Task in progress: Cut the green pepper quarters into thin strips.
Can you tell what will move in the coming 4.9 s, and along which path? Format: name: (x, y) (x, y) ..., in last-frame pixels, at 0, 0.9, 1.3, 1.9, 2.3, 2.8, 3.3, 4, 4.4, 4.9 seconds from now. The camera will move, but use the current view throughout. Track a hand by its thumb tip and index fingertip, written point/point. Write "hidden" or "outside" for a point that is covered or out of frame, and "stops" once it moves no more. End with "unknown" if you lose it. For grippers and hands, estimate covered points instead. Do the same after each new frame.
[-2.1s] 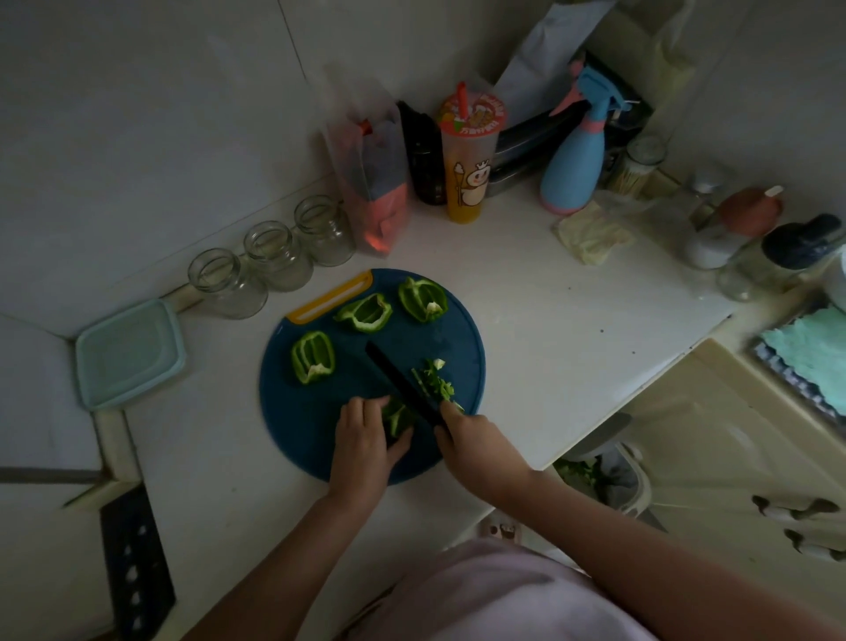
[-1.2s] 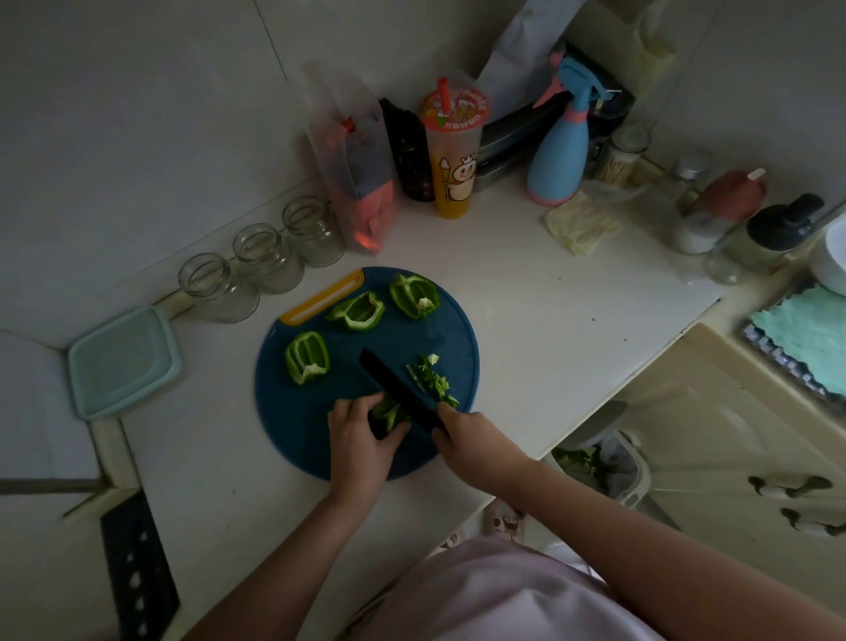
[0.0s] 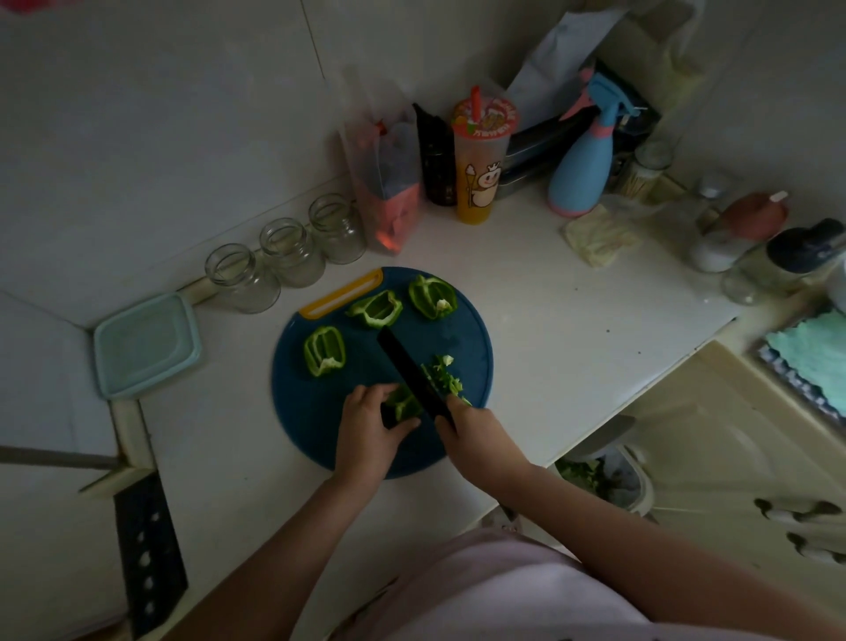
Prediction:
black kitchen knife: (418, 379) (413, 383) (411, 381) (399, 377) (420, 380) (411, 390) (407, 387) (410, 378) (403, 386) (405, 388)
right hand: (438, 412)/(444, 418) (435, 419)/(442, 423) (435, 419)/(438, 421) (428, 417)/(425, 401) (444, 415)/(449, 418) (437, 427)/(443, 429) (438, 436)/(437, 424) (431, 413)/(436, 418) (426, 422)/(432, 429) (429, 425)/(434, 429)

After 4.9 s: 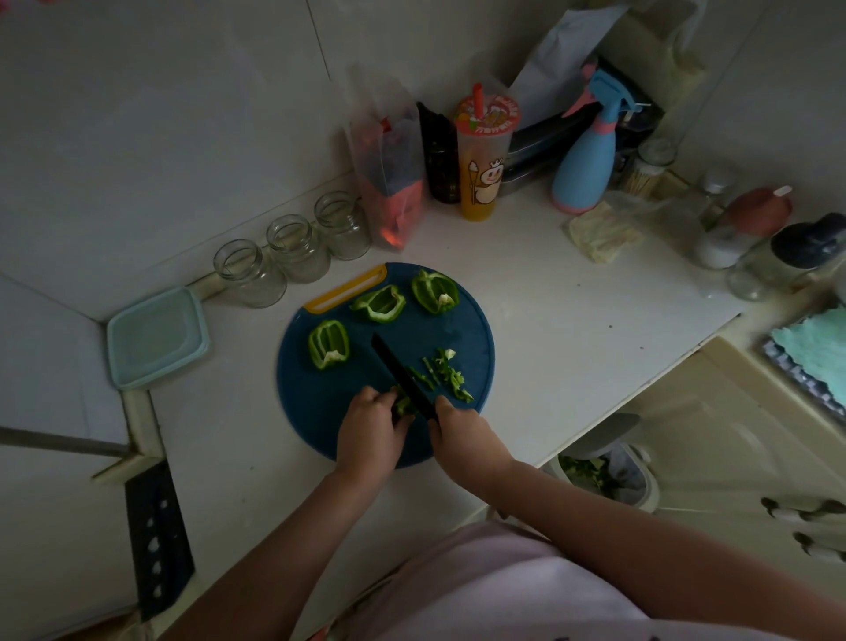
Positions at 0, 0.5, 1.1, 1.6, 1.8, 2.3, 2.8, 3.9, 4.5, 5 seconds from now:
right hand: (431, 417)/(436, 421) (423, 415)/(424, 408) (437, 410)/(444, 414) (429, 416)/(436, 421) (430, 416)/(435, 421) (429, 418)/(432, 419) (423, 415)/(424, 412) (429, 426)/(432, 418) (423, 420)/(423, 416) (440, 412)/(444, 418)

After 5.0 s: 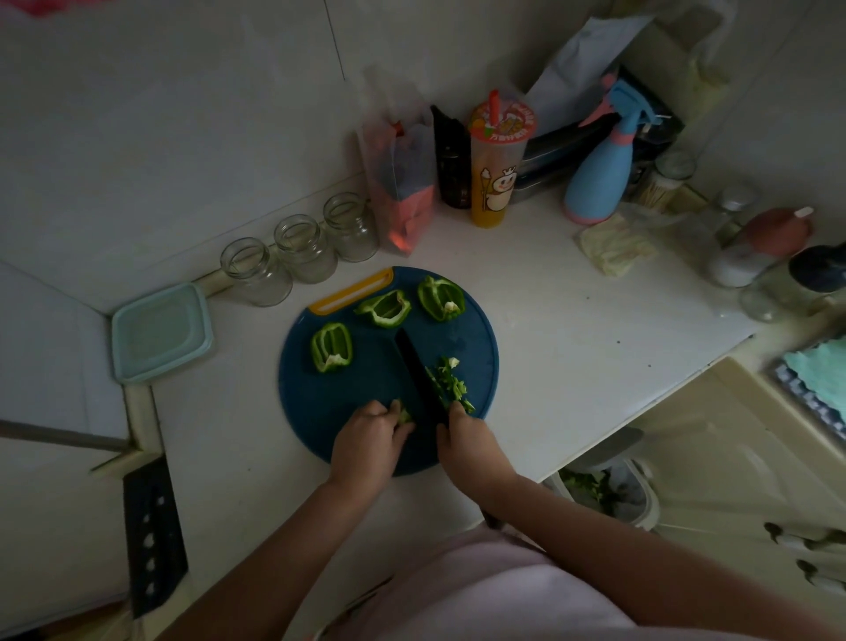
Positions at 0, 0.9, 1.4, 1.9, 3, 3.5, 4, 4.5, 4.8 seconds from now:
black kitchen knife: (423, 379) (407, 395) (399, 389) (418, 380) (413, 388) stops
left hand: (412, 419)/(396, 394) (412, 417)/(394, 421) (402, 451)/(388, 450) (408, 414)/(398, 394) (417, 411)/(417, 433) (415, 410)/(417, 429) stops
right hand: (440, 422)/(444, 428) (429, 435)/(433, 435) (423, 439)/(424, 429) (436, 420)/(442, 422) (435, 428)/(441, 430) (440, 430)/(444, 434) (441, 430)/(447, 436) (440, 431)/(445, 435) (436, 434)/(440, 435)

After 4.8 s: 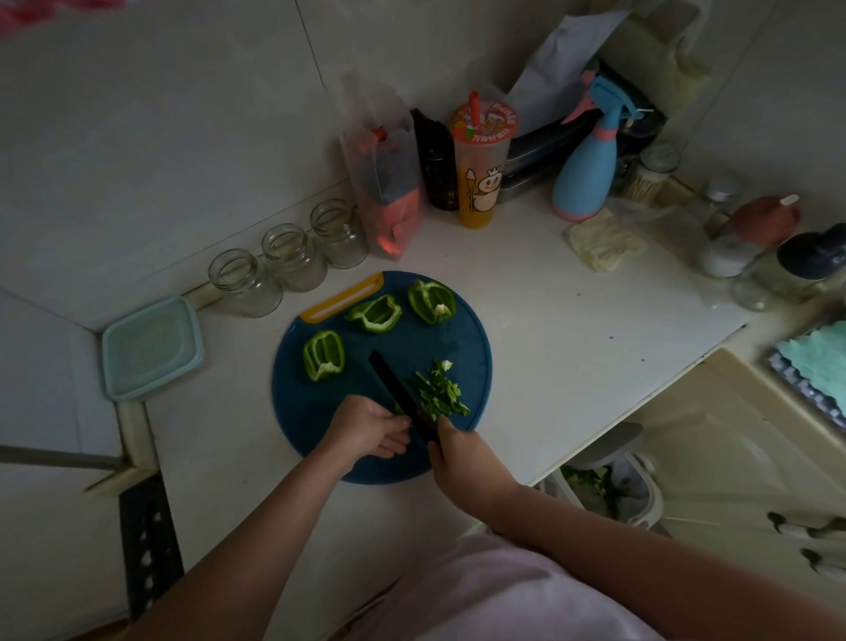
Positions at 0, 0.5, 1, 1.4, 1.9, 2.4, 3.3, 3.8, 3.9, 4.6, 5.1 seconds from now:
black kitchen knife: (404, 398) (399, 395) (391, 392) (410, 401) (404, 403) (410, 406) (407, 403) (394, 396) (393, 395) (422, 386) (399, 390)
left hand: (410, 420)/(407, 432) (409, 422)/(402, 432) (405, 420)/(406, 433) (404, 427)/(403, 438) (403, 425)/(402, 440) (403, 424)/(401, 439) (396, 429)/(395, 444) (399, 427)/(394, 444) (398, 429)/(394, 445) (404, 401)/(403, 412) (317, 341)/(288, 323)
right hand: (430, 439)/(435, 439) (425, 431)/(429, 434) (422, 437)/(423, 427) (434, 438)/(439, 445) (430, 441)/(435, 444) (429, 443)/(433, 450) (424, 441)/(426, 448) (414, 434)/(416, 439) (413, 434)/(418, 437) (436, 418)/(440, 425) (422, 426)/(430, 434)

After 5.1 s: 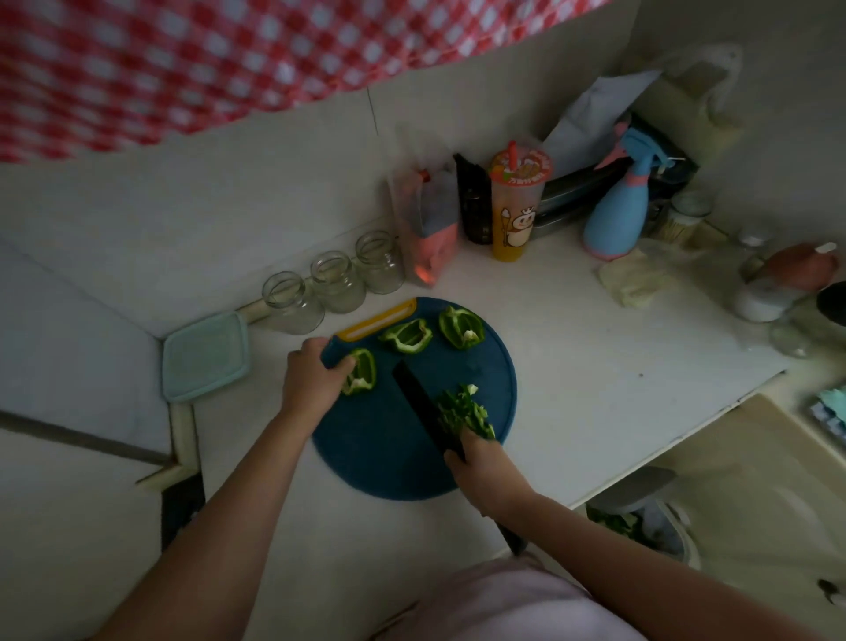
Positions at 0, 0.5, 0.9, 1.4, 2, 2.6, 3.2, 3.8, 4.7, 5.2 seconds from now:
black kitchen knife: (428, 411) (439, 399) (415, 414) (404, 442) (409, 448) (403, 416) (407, 433) (395, 442) (427, 403) (407, 448)
green pepper quarter: (357, 371) (362, 371) (378, 434) (379, 442) (383, 443) (382, 440) (387, 441) (381, 445) (392, 444) (393, 446)
left hand: (354, 359)/(328, 341) (380, 396)/(353, 354) (386, 446)/(385, 417) (383, 449)/(382, 444) (393, 443)/(391, 429) (393, 443)/(386, 419) (398, 445)/(391, 433) (387, 447)/(384, 433) (396, 450)/(393, 427) (398, 449)/(392, 431)
right hand: (449, 447)/(456, 456) (456, 433)/(462, 444) (439, 447)/(449, 451) (446, 466)/(444, 461) (462, 480)/(444, 454) (425, 451)/(429, 453) (433, 456)/(443, 453) (445, 472)/(431, 450) (446, 434)/(453, 438) (448, 471)/(444, 458)

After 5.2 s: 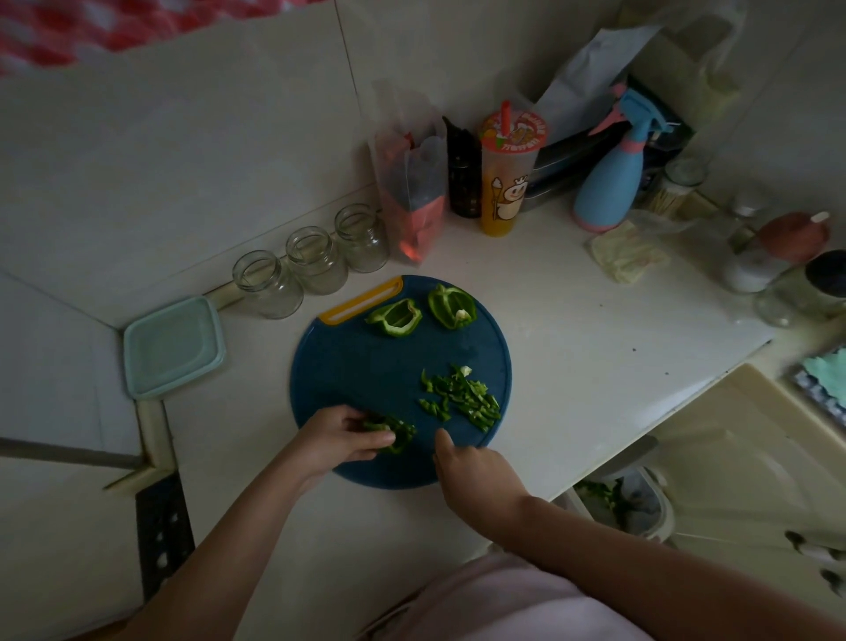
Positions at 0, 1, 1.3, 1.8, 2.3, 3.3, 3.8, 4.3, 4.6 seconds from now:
black kitchen knife: (402, 436) (387, 429) (389, 429) (374, 415) (412, 392) (411, 400) (401, 429) stops
green pepper quarter: (387, 435) (379, 438) (380, 437) (377, 437) (397, 433) (409, 433) (395, 437) stops
left hand: (393, 438)/(385, 420) (392, 439)/(384, 420) (391, 440)/(383, 422) (391, 439)/(383, 425) (396, 449)/(386, 428) (426, 454)/(400, 401) (418, 448)/(378, 420) (419, 451)/(375, 421) (417, 450)/(374, 426)
right hand: (446, 458)/(441, 445) (446, 461)/(432, 447) (447, 462)/(432, 448) (425, 451)/(412, 432) (432, 423)/(437, 423) (448, 442)/(445, 421) (455, 458)/(448, 444) (465, 460)/(449, 446) (464, 461)/(447, 445)

